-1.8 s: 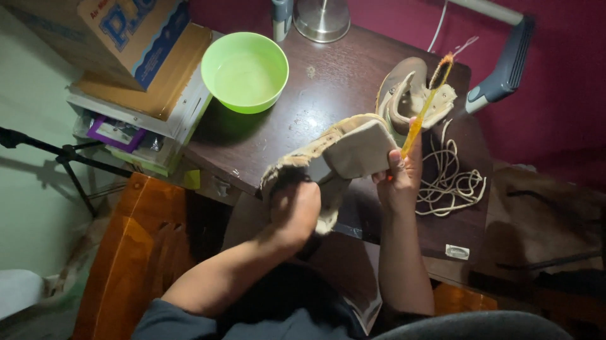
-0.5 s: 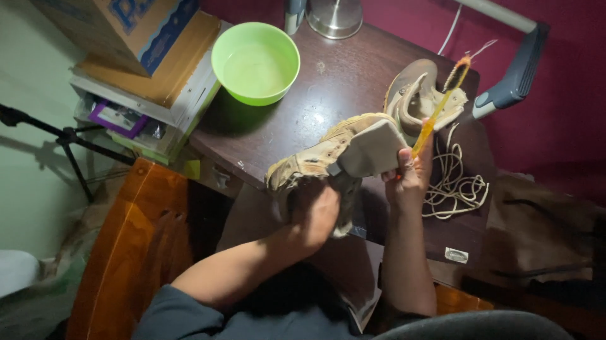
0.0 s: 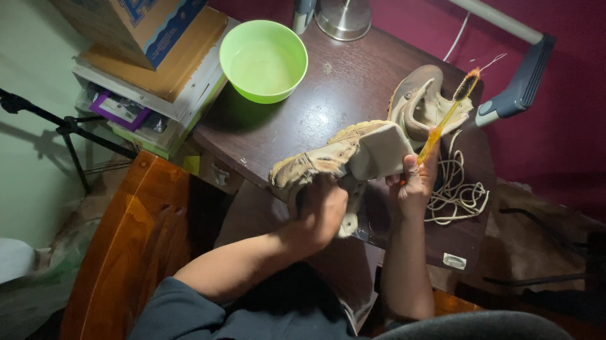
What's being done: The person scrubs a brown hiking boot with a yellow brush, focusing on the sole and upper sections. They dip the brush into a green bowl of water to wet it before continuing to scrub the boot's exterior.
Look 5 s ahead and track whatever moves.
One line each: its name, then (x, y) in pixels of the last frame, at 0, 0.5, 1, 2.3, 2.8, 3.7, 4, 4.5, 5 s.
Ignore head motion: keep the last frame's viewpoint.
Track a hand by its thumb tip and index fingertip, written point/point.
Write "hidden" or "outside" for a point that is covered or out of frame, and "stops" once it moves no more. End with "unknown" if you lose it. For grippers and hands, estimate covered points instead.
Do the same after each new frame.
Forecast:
brown hiking boot: (336, 165) (338, 158) (334, 151) (338, 152) (347, 143) (344, 143) (347, 139) (344, 136) (342, 136)
yellow toothbrush: (443, 123) (425, 119) (381, 112) (394, 164) (398, 175) (392, 188) (374, 191) (384, 156) (382, 167)
left hand: (337, 201)/(328, 197) (314, 178)/(310, 180) (364, 191)/(325, 199) (315, 190)/(339, 152) (332, 183)/(341, 143) (337, 170)/(337, 128) (344, 164)/(337, 124) (338, 162)/(329, 117) (342, 158)/(331, 113)
right hand: (412, 158)/(435, 133) (393, 159)/(419, 130) (375, 158)/(385, 128) (404, 206)/(402, 180) (399, 211)/(403, 190) (396, 224)/(398, 203) (380, 223)/(381, 202) (383, 192)/(388, 172) (380, 207)/(386, 186)

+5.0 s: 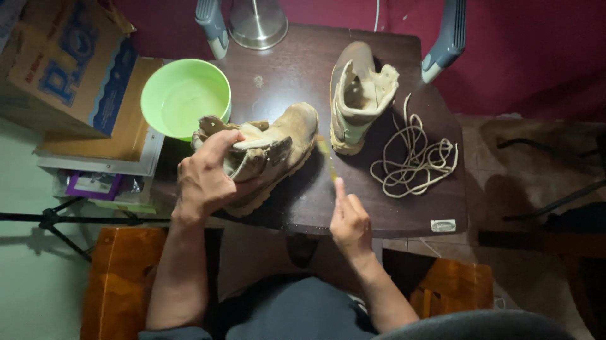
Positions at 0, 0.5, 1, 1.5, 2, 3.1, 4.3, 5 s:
brown hiking boot: (260, 155) (258, 153) (255, 151) (250, 152) (258, 162) (249, 162) (250, 178) (263, 175)
yellow toothbrush: (329, 162) (334, 169) (298, 171) (292, 174) (316, 145) (321, 190) (296, 128) (199, 95)
left hand: (269, 176)/(242, 137) (260, 176)/(235, 133) (245, 164)/(223, 123) (247, 160)/(229, 120) (259, 184)/(240, 139) (252, 183)/(228, 141) (281, 220)/(277, 180) (283, 202)/(287, 205)
right hand: (342, 201)/(339, 180) (343, 205)/(340, 183) (320, 211)/(309, 186) (318, 219)/(302, 189) (330, 190)/(321, 159) (341, 230)/(328, 205) (319, 154)/(310, 128) (215, 89)/(228, 89)

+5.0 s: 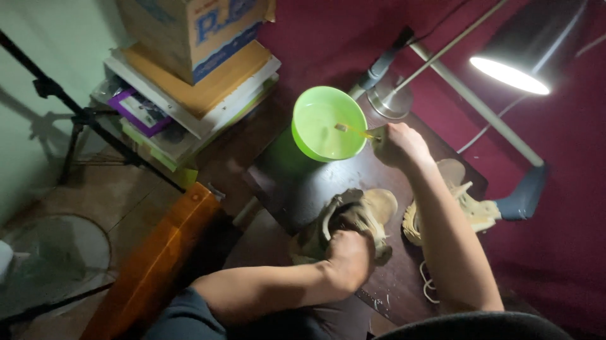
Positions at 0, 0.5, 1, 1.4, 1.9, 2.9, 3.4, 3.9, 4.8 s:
brown hiking boot: (348, 219) (355, 218) (355, 219) (355, 221) (361, 218) stops
yellow toothbrush: (360, 133) (362, 136) (367, 140) (369, 143) (363, 136) (363, 133) (360, 133) (359, 136) (363, 141)
left hand: (356, 253)/(356, 257) (369, 246)/(361, 246) (365, 243)/(358, 236) (375, 263)/(361, 237) (368, 255)/(359, 236) (368, 253)/(359, 242) (368, 255)/(360, 244) (368, 255)/(360, 247) (370, 254)/(361, 239)
right hand: (380, 140)/(386, 145) (385, 147)/(367, 134) (384, 162)/(381, 160) (380, 166)/(376, 151) (374, 154)/(373, 151) (373, 150)/(376, 152) (375, 151)/(370, 148) (374, 152)/(374, 149) (379, 160)/(372, 158)

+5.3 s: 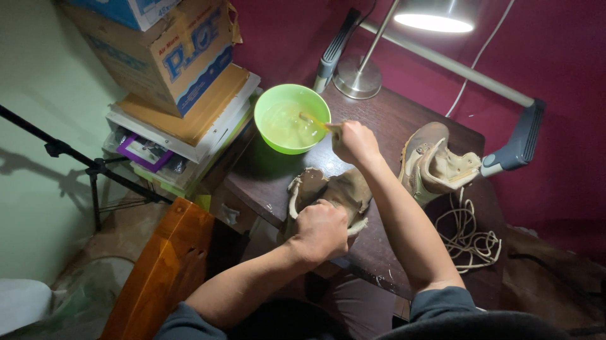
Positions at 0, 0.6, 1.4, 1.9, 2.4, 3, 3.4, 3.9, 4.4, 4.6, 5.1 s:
left hand: (339, 228)/(333, 220) (339, 228)/(333, 214) (339, 229)/(334, 223) (339, 228)/(334, 224) (342, 231)/(332, 216) (345, 231)/(332, 211) (343, 232)/(330, 209) (342, 233)/(329, 209) (341, 234)/(330, 210) (345, 234)/(330, 209) (355, 238)/(340, 216)
right hand: (338, 136)/(328, 132) (338, 144)/(327, 134) (326, 140)/(321, 136) (327, 140)/(323, 135) (338, 138)/(328, 127) (336, 141)/(326, 128) (335, 143)/(326, 129) (338, 141)/(329, 127) (335, 146)/(326, 133) (335, 146)/(326, 134) (349, 145)/(338, 121)

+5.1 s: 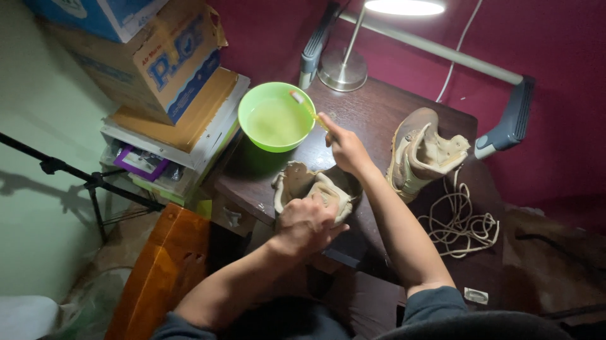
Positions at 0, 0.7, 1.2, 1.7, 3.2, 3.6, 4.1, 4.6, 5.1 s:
brown hiking boot: (314, 195) (341, 199) (334, 197) (341, 199) (344, 197) (348, 197) (351, 196) (353, 194) (348, 192)
yellow toothbrush: (312, 112) (400, 191) (369, 203) (368, 206) (382, 194) (362, 210) (368, 209) (372, 217) (377, 202)
left hand: (343, 229)/(327, 209) (316, 160)/(317, 167) (312, 161)/(309, 165) (321, 165)/(317, 164) (320, 171)/(320, 169) (329, 186)/(327, 179) (342, 190)/(338, 186) (349, 192)/(345, 188) (332, 183)/(330, 178)
right hand: (335, 138)/(321, 114) (403, 219)/(405, 194) (393, 245)/(379, 213) (399, 247)/(380, 212) (389, 234)/(387, 206) (375, 260)/(370, 226) (384, 256)/(375, 223) (386, 264)/(377, 233) (385, 245)/(384, 220)

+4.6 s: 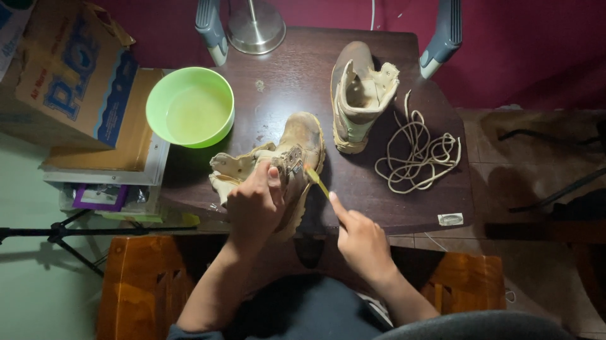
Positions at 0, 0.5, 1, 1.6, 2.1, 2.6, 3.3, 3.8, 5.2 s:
brown hiking boot: (281, 170) (277, 169) (276, 173) (277, 178) (282, 183) (281, 179) (278, 174) (276, 174) (271, 174)
yellow toothbrush: (319, 183) (323, 164) (302, 177) (281, 182) (277, 176) (272, 179) (272, 190) (303, 166) (282, 231)
left hand: (273, 170)/(273, 166) (254, 168)/(255, 160) (244, 161)/(252, 149) (246, 163)/(265, 146) (229, 168)/(284, 158) (214, 165)/(286, 161) (210, 164)/(255, 166) (208, 172)/(245, 169) (233, 163)/(239, 174)
right hand: (346, 226)/(329, 197) (344, 205)/(335, 180) (319, 221)/(313, 194) (306, 228)/(293, 199) (306, 223)/(292, 192) (304, 218)/(287, 192) (300, 233)/(287, 201) (325, 206)/(313, 178) (321, 244)/(292, 230)

